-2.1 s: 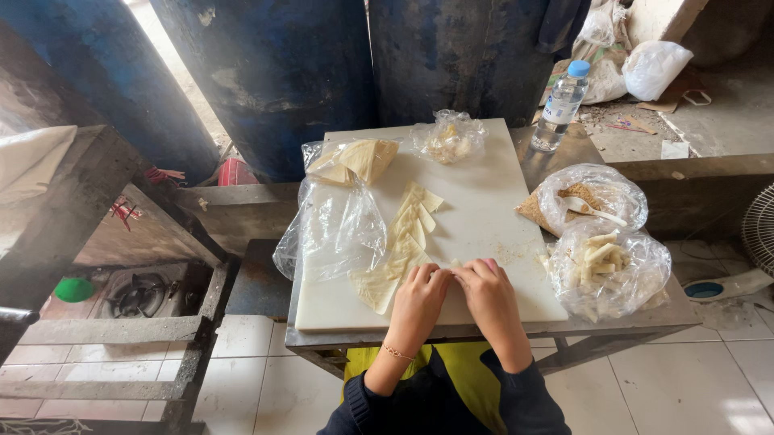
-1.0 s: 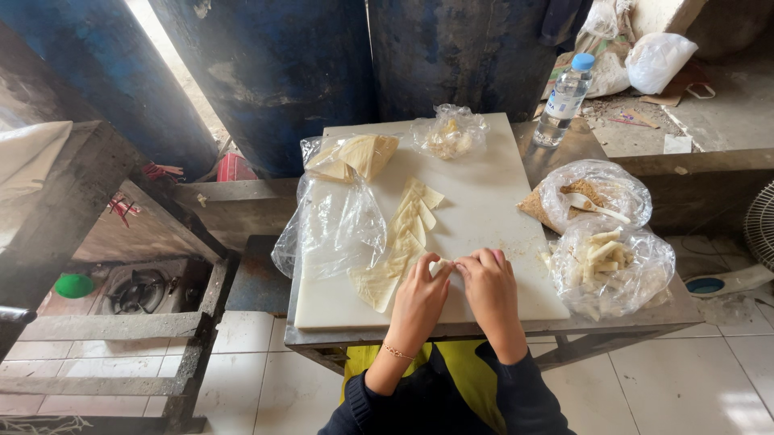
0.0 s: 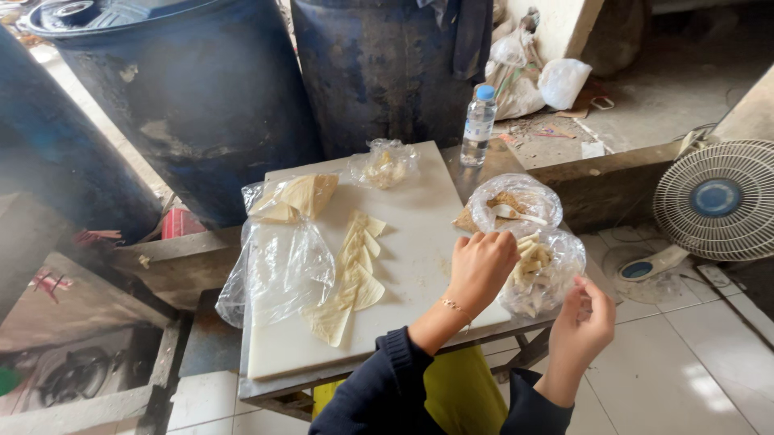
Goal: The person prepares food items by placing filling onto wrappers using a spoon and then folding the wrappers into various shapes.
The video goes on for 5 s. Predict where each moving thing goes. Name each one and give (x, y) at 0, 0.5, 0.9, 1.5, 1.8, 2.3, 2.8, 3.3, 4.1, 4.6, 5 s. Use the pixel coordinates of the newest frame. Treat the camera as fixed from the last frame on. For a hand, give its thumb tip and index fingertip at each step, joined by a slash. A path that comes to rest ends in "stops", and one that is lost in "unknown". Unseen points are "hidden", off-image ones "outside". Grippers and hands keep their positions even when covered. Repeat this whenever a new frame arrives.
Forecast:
white plastic spoon: (516, 215) (516, 215) (516, 215) (516, 215) (516, 215) (516, 215) (504, 219) (508, 226) (505, 225) (515, 215) (493, 240)
clear plastic bag of finished rolls: (541, 269) (532, 271) (546, 251) (543, 256) (522, 263) stops
pale triangular wrapper: (329, 321) (329, 321) (329, 321) (329, 321) (329, 318) (329, 312) (328, 306) (322, 292) (416, 279) (408, 253) (408, 253)
left hand: (515, 253)/(508, 248) (501, 265)/(487, 268) (492, 215)/(488, 225) (491, 242)/(474, 246) (366, 276)/(353, 278) (349, 315)/(342, 298) (332, 316)/(331, 303) (324, 326)/(321, 320) (414, 331)/(413, 315) (395, 304)/(394, 298) (408, 305)/(404, 301)
right hand: (576, 287)/(578, 280) (559, 269)/(567, 271) (622, 238)/(625, 237) (590, 247)/(597, 227) (604, 270)/(617, 272) (428, 304)/(417, 286) (515, 220)/(517, 212) (517, 233)/(524, 227) (523, 227)/(511, 222) (537, 220)/(528, 215) (522, 248)/(514, 241)

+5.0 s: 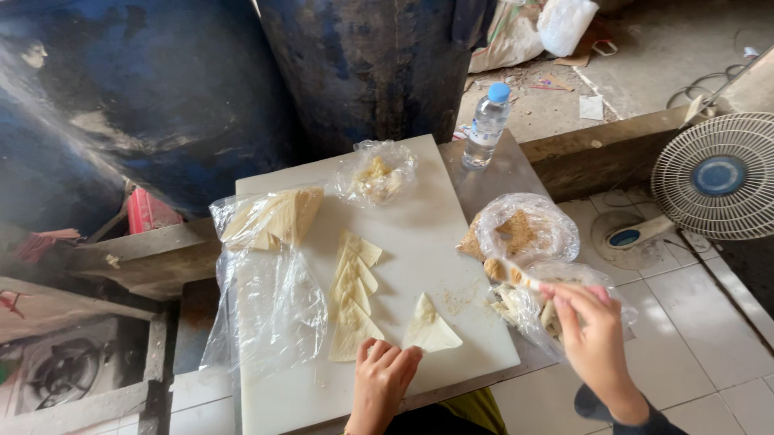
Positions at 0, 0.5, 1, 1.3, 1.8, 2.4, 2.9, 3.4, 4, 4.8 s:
white plastic spoon: (516, 277) (472, 344) (453, 346) (454, 345) (468, 335) (522, 241) stops
left hand: (419, 356)/(415, 354) (414, 362)/(415, 355) (412, 363)/(414, 355) (411, 365)/(413, 358) (414, 368)/(418, 356) (415, 370)/(426, 352) (419, 369)/(427, 354) (425, 366)/(430, 355) (425, 340)/(423, 332) (423, 349)/(425, 342)
right hand: (555, 297)/(546, 286) (497, 353)/(487, 344) (496, 363)/(476, 349) (495, 362)/(476, 350) (501, 346)/(492, 338) (533, 245)/(537, 234) (466, 375)/(471, 357) (454, 374)/(444, 345) (441, 335)/(437, 328) (434, 342)/(433, 335)

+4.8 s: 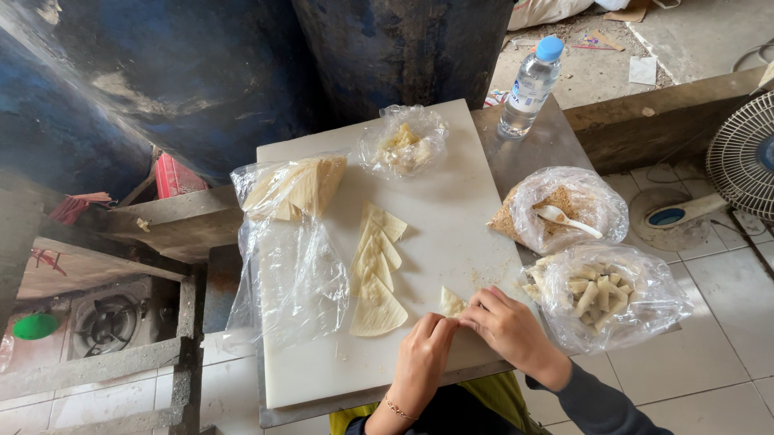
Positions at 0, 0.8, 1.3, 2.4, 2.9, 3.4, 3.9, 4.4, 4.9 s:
pale triangular wrapper: (452, 308) (454, 306) (459, 309) (451, 308) (449, 304) (442, 297) (447, 293) (457, 288) hidden
left hand: (453, 330)/(455, 323) (452, 329)/(453, 319) (452, 326)/(452, 320) (448, 326)/(449, 310) (448, 325)/(447, 305) (446, 324)/(446, 299) (445, 323)/(445, 300) (442, 336)/(444, 319) (395, 333)/(389, 312)
right hand: (465, 322)/(464, 315) (472, 326)/(460, 310) (471, 332)/(463, 316) (473, 323)/(458, 300) (463, 318)/(456, 299) (457, 305)/(454, 291) (459, 303)/(458, 288) (461, 301)/(462, 279) (619, 297)/(615, 264)

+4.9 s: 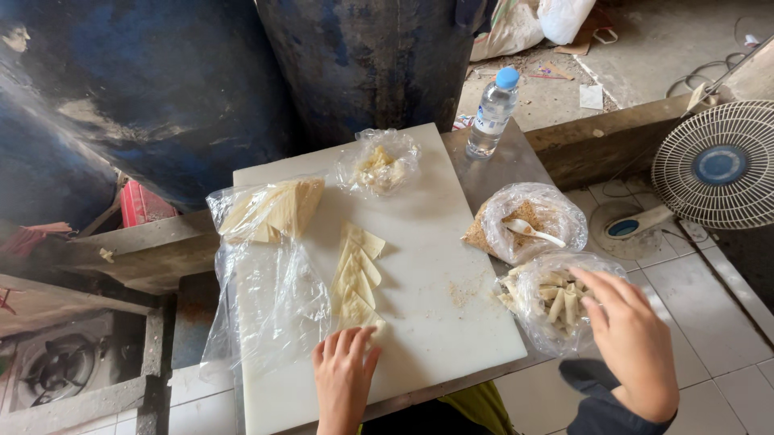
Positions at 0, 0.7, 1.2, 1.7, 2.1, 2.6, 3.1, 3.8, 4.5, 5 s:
white plastic spoon: (533, 233) (531, 233) (532, 229) (562, 228) (559, 230) (551, 250) (432, 337) (522, 261) (531, 235) (531, 235)
pale triangular wrapper: (362, 319) (408, 328) (410, 335) (406, 335) (406, 335) (406, 335) (406, 335) (408, 337) (410, 331) (404, 325)
pale triangular wrapper: (358, 290) (402, 295) stops
left hand: (377, 347)/(369, 326) (425, 365)/(427, 346) (399, 367)/(395, 353) (397, 362)/(394, 359) (395, 362)/(394, 359) (394, 365)/(394, 357) (396, 373)/(398, 363) (398, 371)/(401, 356) (391, 379)/(408, 353) (397, 372)/(406, 349)
right hand: (583, 298)/(578, 267) (541, 239)/(545, 237) (549, 229)/(547, 229) (586, 233)/(587, 232) (584, 234)/(584, 234) (584, 258)/(578, 251) (458, 332)/(458, 327) (552, 277)/(555, 271) (497, 306)/(487, 294) (428, 359)/(419, 334)

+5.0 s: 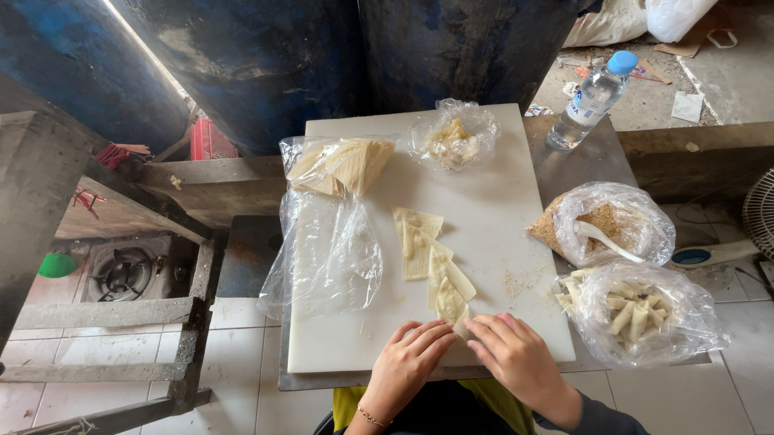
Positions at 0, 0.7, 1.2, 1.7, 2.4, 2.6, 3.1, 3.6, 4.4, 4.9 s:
pale triangular wrapper: (452, 308) (452, 308) (452, 295) (446, 297) (446, 296) (446, 295) (445, 293) (445, 288) (441, 287) (437, 286)
left hand: (440, 352)/(453, 332) (448, 332)/(450, 326) (444, 308)/(444, 301) (447, 316)/(443, 314) (441, 316)/(446, 303) (439, 315)/(445, 300) (435, 313)/(441, 295) (435, 311)/(438, 289) stops
right hand: (473, 347)/(468, 320) (468, 338)/(465, 319) (454, 307)/(460, 296) (460, 319)/(456, 306) (458, 309)/(448, 296) (454, 313)/(448, 298) (455, 307)/(449, 293) (456, 304)/(445, 286) (453, 294)/(444, 280) (454, 291)/(446, 275)

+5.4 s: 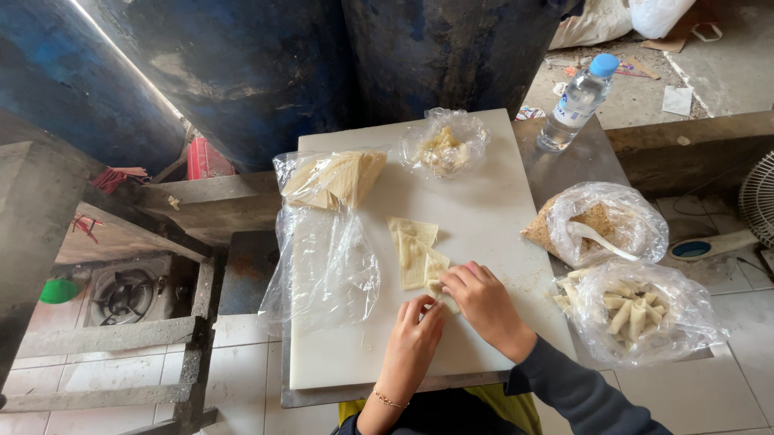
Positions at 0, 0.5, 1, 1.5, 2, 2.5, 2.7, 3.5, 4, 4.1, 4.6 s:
white plastic spoon: (602, 242) (602, 242) (599, 241) (603, 234) (633, 223) (632, 229) (636, 228) (640, 236) (528, 299) (517, 305) (479, 323)
pale triangular wrapper: (438, 286) (606, 298) (626, 329) stops
pale triangular wrapper: (446, 300) (449, 288) (464, 320) stops
left hand: (438, 324)/(441, 307) (440, 322)/(441, 316) (449, 351)/(448, 346) (452, 356)/(449, 343) (444, 352)/(440, 345) stops
right hand: (448, 290)/(443, 276) (617, 314)/(620, 292) (609, 259)/(611, 239) (638, 242)/(628, 230) (679, 228)/(668, 226) (677, 236)/(662, 232) (690, 240)/(675, 235) (689, 249)/(676, 244) (574, 287)/(560, 285) (557, 293)/(545, 290) (520, 325)/(505, 314)

